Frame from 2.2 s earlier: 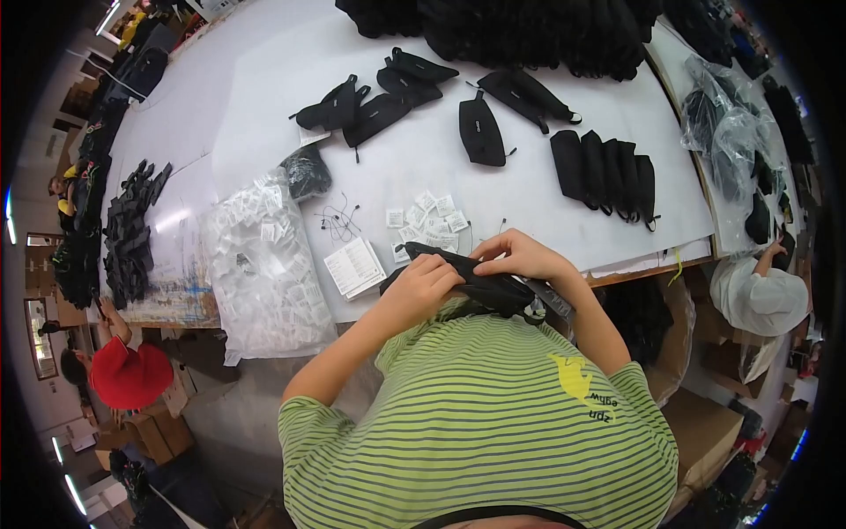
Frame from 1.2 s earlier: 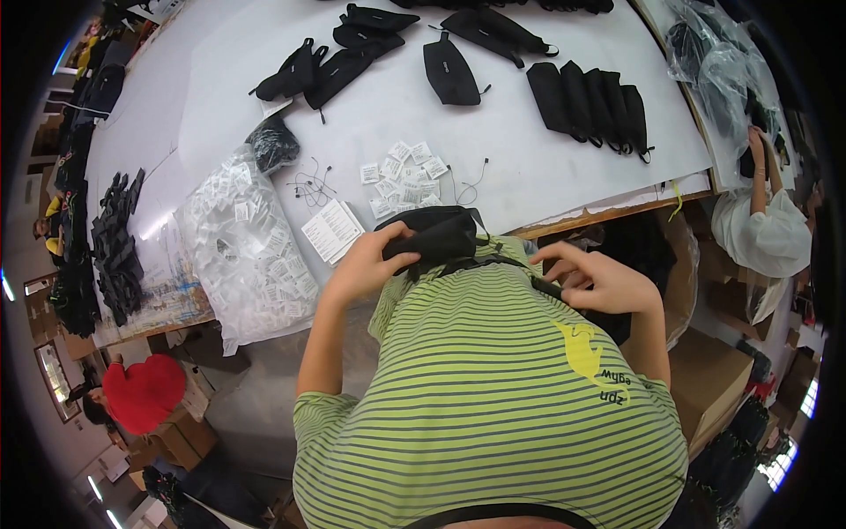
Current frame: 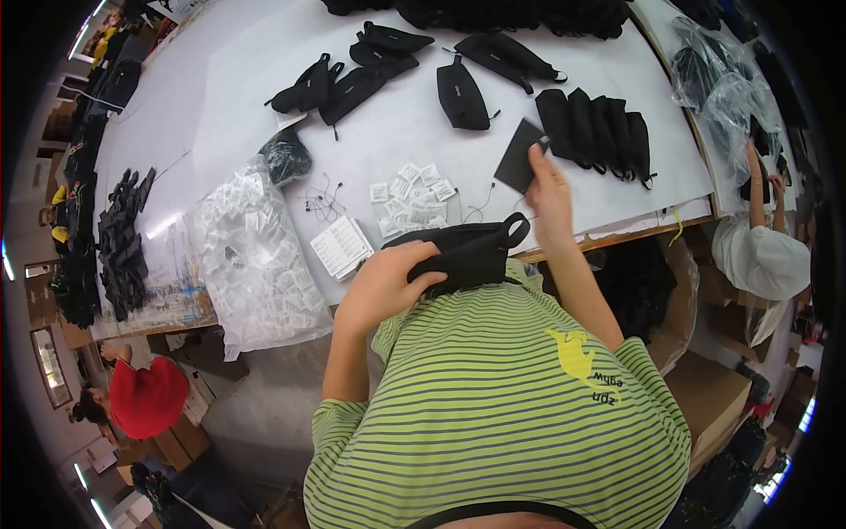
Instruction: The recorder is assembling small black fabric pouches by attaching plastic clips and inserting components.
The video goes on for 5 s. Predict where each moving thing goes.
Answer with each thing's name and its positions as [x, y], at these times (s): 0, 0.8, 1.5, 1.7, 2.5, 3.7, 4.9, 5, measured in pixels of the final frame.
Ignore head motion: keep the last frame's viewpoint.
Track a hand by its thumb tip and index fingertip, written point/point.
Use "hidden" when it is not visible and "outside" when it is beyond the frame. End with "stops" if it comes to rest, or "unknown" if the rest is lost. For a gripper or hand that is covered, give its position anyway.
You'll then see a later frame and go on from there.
black zippered fabric pouch: [459, 255] [456, 225] [420, 175] [407, 176] [446, 212] [427, 218] [448, 227] [453, 231]
left hand: [442, 277]/[434, 259] [395, 193]/[379, 185] [400, 179]/[369, 165] [406, 172]/[410, 163] [447, 194]/[450, 182] [421, 187]/[429, 182] [417, 238]/[388, 195] [414, 243]/[408, 208]
right hand: [534, 149]/[527, 169] [489, 243]/[503, 231] [466, 206]/[474, 192] [486, 166]/[487, 169] [488, 155]/[494, 148] [475, 220]/[473, 211] [495, 214]/[481, 172] [499, 221]/[491, 194]

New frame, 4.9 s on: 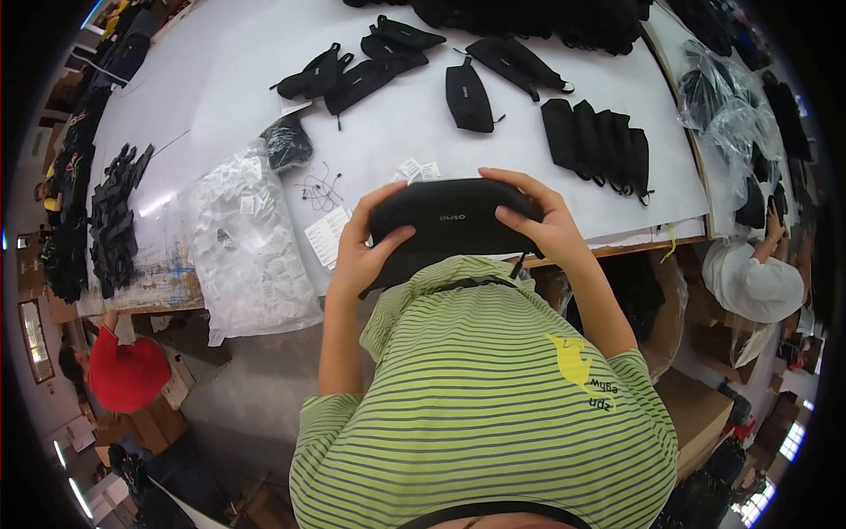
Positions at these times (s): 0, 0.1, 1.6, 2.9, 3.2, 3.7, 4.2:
black zippered fabric pouch: [452, 220] [452, 228] [650, 159] stops
black and white hang tag: [328, 235] [328, 235] [328, 235] [322, 235] [396, 218] [413, 216] [424, 218]
left hand: [415, 232]/[389, 186] [411, 236]/[408, 202] [332, 245]/[307, 242] [322, 235]/[309, 231] [415, 223]/[394, 202] [433, 219]/[424, 213] [439, 222]/[434, 218]
right hand: [496, 213]/[485, 170] [499, 221]/[492, 194] [472, 209]/[477, 208] [473, 198]/[475, 201] [454, 210]/[457, 206] stops

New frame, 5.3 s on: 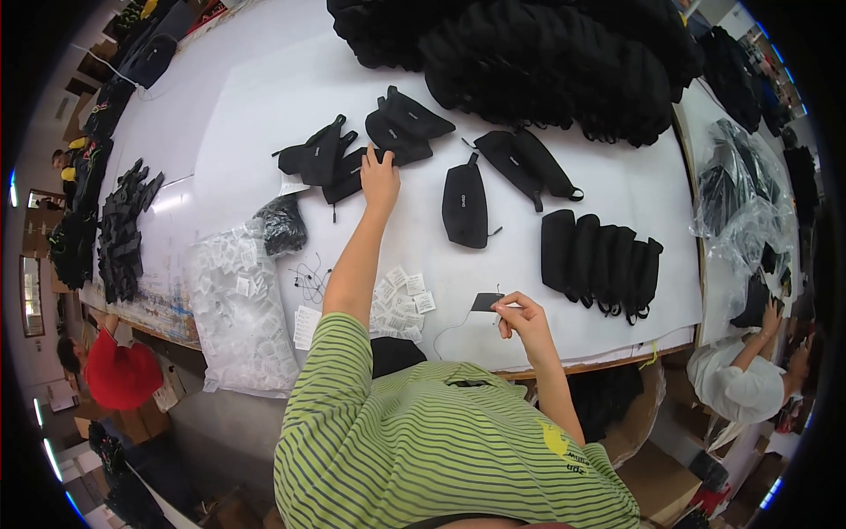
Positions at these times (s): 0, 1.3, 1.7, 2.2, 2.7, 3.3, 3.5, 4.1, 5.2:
black zippered fabric pouch: [352, 173] [448, 313] [448, 313] [448, 313] [448, 313] [452, 326] [459, 319] [480, 351] [458, 362]
black and white hang tag: [486, 303] [466, 312] [464, 335] [467, 337] hidden hidden hidden hidden [559, 367]
thin black tag string with clip: [452, 328] [443, 344] [454, 347] [458, 350] [458, 346] hidden hidden hidden [528, 355]
left hand: [395, 167]/[393, 155] [437, 322]/[440, 318] [454, 335]/[451, 338] [457, 338]/[454, 340] [461, 337]/[457, 337] [477, 382]/[470, 377] [472, 366]/[472, 355] [465, 360]/[470, 352] [442, 365]/[437, 355]
right hand: [499, 306]/[496, 309] [481, 319]/[484, 313] [466, 328]/[469, 334] [466, 327]/[470, 334] [465, 330]/[472, 337] [434, 331]/[446, 303] [443, 326]/[449, 303] [494, 336]/[484, 320] [547, 378]/[544, 365]

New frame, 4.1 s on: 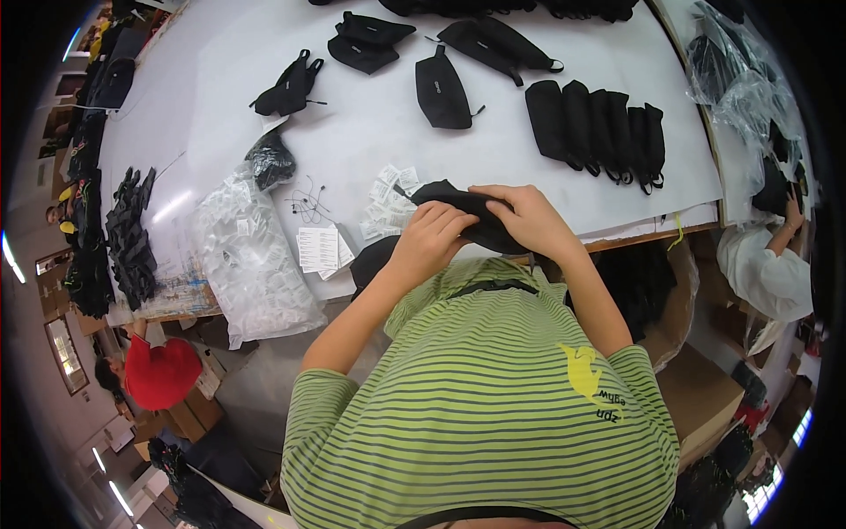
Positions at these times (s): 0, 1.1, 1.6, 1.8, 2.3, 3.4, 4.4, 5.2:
black zippered fabric pouch: [476, 218] [459, 241] [455, 243] [464, 247] [465, 250] [476, 253] [474, 246] [470, 225]
black and white hang tag: hidden [573, 229] [597, 220] [598, 206] [540, 169] [540, 160] hidden hidden
left hand: [466, 238]/[469, 226] [445, 250]/[439, 243] [441, 256]/[435, 250] [448, 261]/[439, 257] [450, 264]/[438, 255] [464, 274]/[449, 261] [453, 222]/[447, 209] [431, 198]/[436, 185]
right hand: [490, 204]/[475, 190] [560, 241]/[554, 228] [604, 232]/[607, 222] [616, 189]/[600, 187] [547, 151]/[535, 166] [551, 145]/[544, 163] [491, 271]/[508, 257] [487, 242]/[498, 234]

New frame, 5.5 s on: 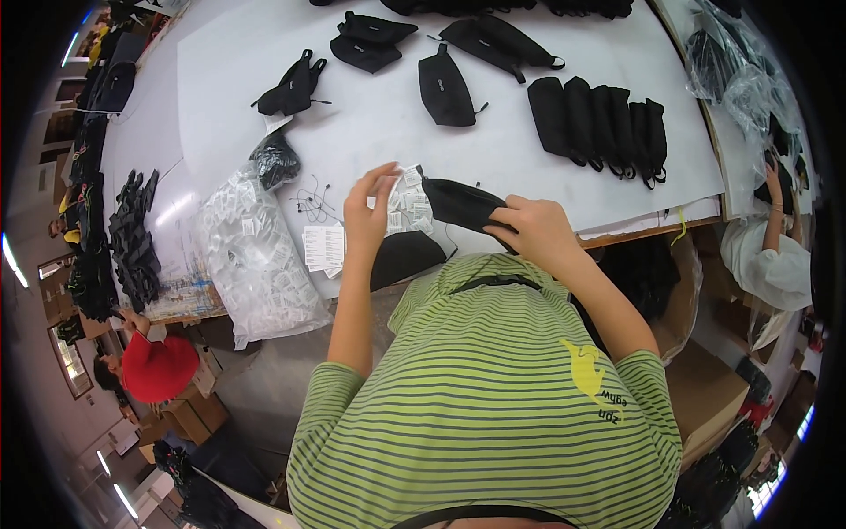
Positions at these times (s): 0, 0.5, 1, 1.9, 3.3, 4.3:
black zippered fabric pouch: [469, 210] [452, 184] [447, 177] [475, 232] [438, 252] [326, 196]
left hand: [398, 186]/[391, 164] [441, 176]/[436, 159] [435, 177]/[419, 149] [472, 196]/[473, 184] [445, 214]/[454, 193] [326, 142]/[346, 143]
right hand: [492, 229]/[502, 223] [534, 177]/[520, 187] [528, 188]/[518, 179] [513, 161]/[522, 147] [485, 188]/[493, 183] [392, 248]/[392, 244]

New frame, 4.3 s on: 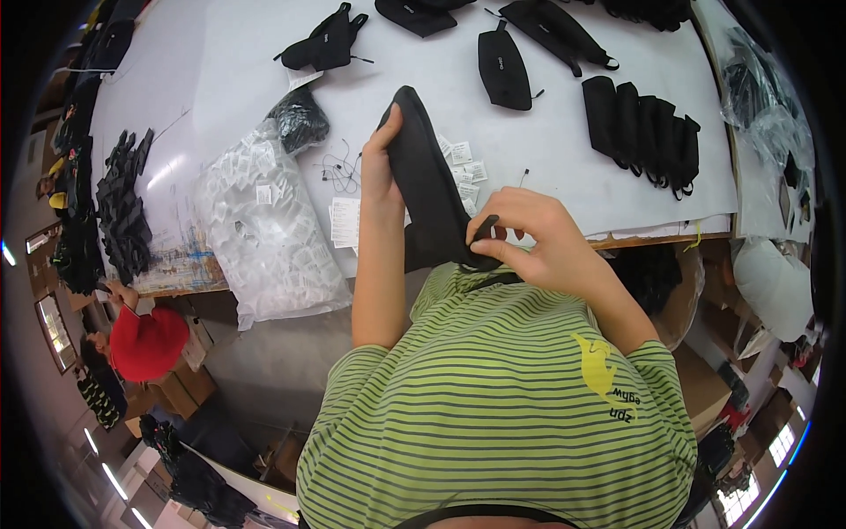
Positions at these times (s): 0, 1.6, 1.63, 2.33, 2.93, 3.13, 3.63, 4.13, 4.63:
black zippered fabric pouch: [428, 179] [654, 237] [661, 242] [653, 212] [692, 154] [713, 162] [712, 170] stops
thin black tag string with clip: [524, 179] [524, 179] [524, 179] [524, 179] [524, 179] [524, 179] [524, 179] [524, 179] [503, 186]
left hand: [387, 106]/[410, 111] [541, 144]/[559, 144] [552, 154]/[567, 143] [560, 164]/[568, 154] [482, 200]/[469, 191] [476, 221]/[460, 209] [478, 215]/[471, 214] [486, 221]/[479, 219] [379, 267]/[362, 272]
right hand: [482, 244]/[484, 239] [642, 273]/[657, 266] [643, 274]/[661, 268] [624, 258]/[641, 220] [688, 159]/[699, 158] [681, 158]/[690, 148] [575, 209]/[568, 206] [565, 210]/[557, 210] [478, 220]/[474, 218]

